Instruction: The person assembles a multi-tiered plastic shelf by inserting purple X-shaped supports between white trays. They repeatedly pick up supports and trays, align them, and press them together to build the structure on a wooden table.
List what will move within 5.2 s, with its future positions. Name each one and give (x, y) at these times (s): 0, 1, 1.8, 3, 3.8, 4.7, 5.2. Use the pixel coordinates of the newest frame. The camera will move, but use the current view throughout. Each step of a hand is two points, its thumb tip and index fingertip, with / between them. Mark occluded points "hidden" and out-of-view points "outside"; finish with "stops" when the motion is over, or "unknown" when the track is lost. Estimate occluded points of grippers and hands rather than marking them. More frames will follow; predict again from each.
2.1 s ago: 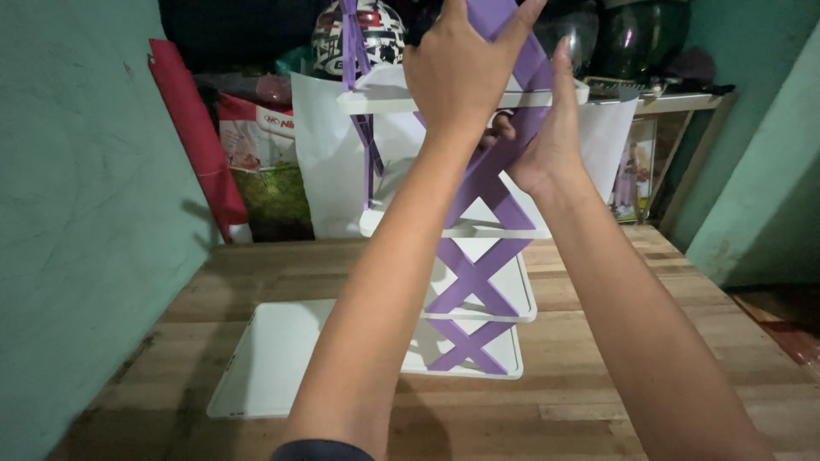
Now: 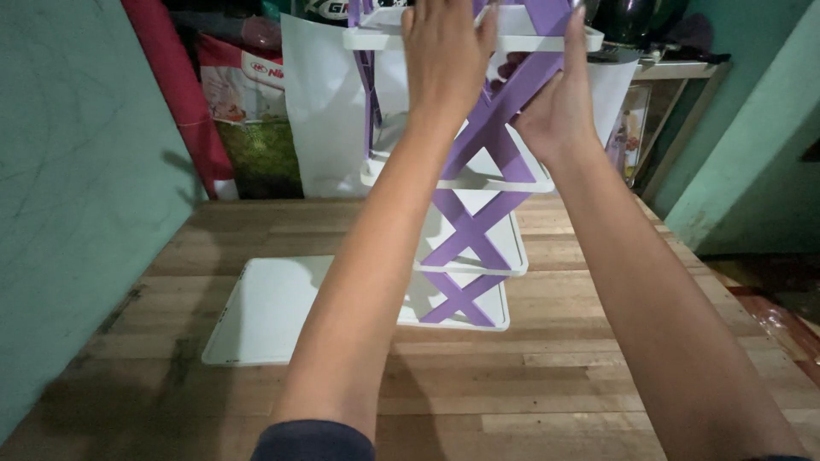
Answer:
square white plastic tray: (272, 309) (272, 309) (272, 309) (285, 325) (269, 300) (218, 265) (239, 186)
right hand: (579, 21)/(521, 47) (457, 292)/(481, 255) (343, 367)/(348, 342) (351, 353)/(351, 341) (351, 343)/(351, 342) (377, 256)/(376, 238) (419, 209)/(410, 207)

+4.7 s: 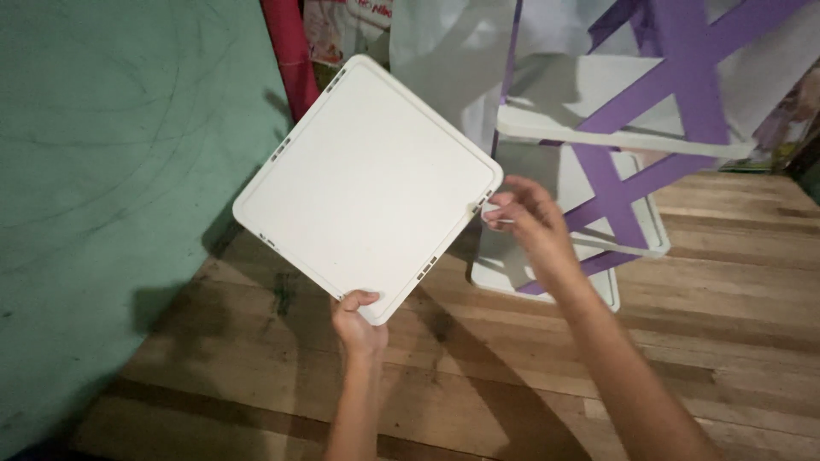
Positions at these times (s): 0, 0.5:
square white plastic tray: (368, 187) (438, 88)
left hand: (367, 299)/(357, 272) (345, 229)/(341, 181)
right hand: (506, 202)/(503, 182) (592, 147)/(574, 145)

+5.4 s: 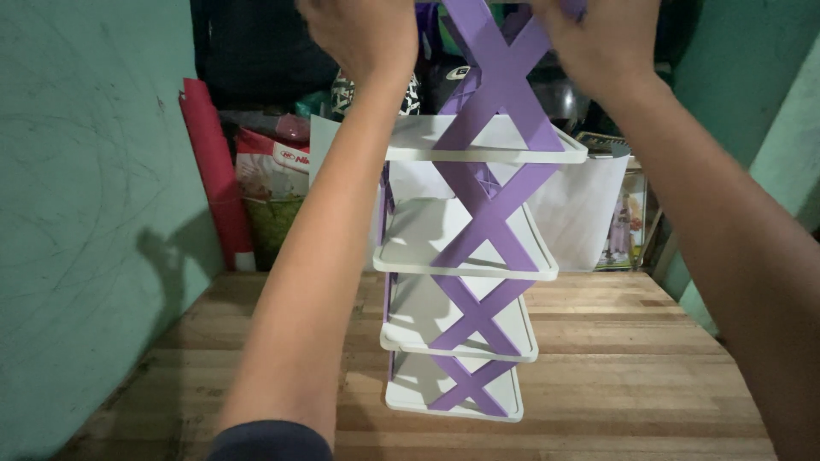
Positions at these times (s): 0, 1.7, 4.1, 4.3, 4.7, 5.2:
white and purple tiered shelf: (464, 243) hidden hidden (475, 256) (473, 256) (468, 254)

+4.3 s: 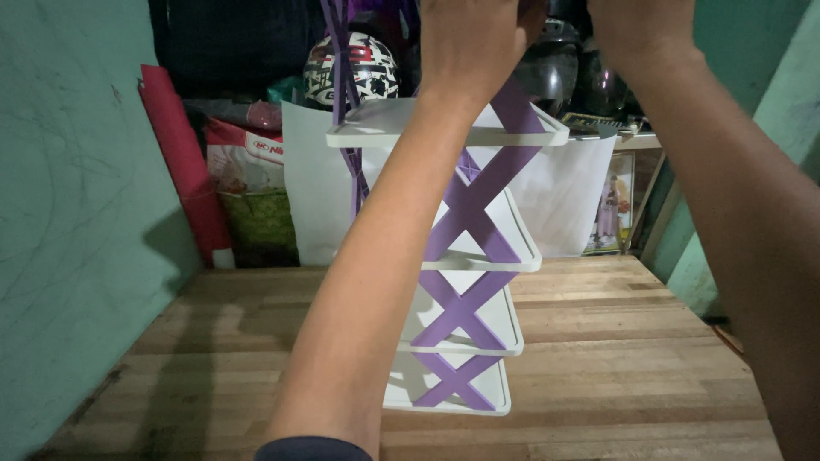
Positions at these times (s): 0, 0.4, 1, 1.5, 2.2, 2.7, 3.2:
white and purple tiered shelf: (455, 241) (451, 241) (442, 242) (437, 251) stops

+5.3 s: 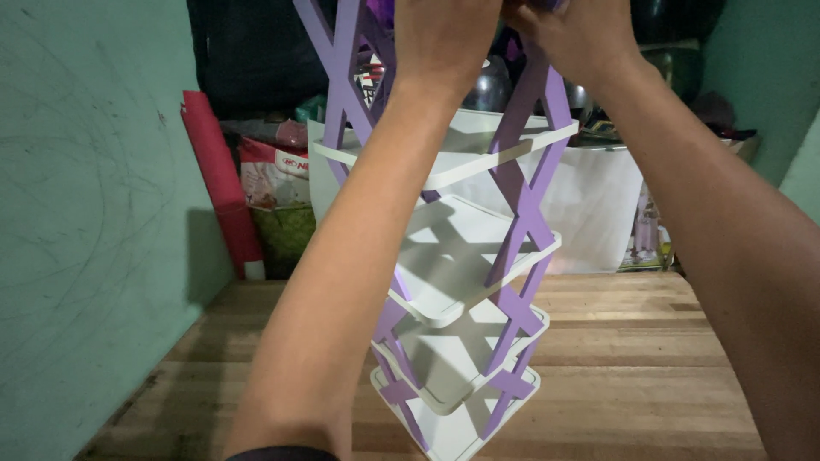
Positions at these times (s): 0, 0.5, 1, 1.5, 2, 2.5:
white and purple tiered shelf: hidden hidden (461, 262) (455, 278) (445, 278) (443, 272)

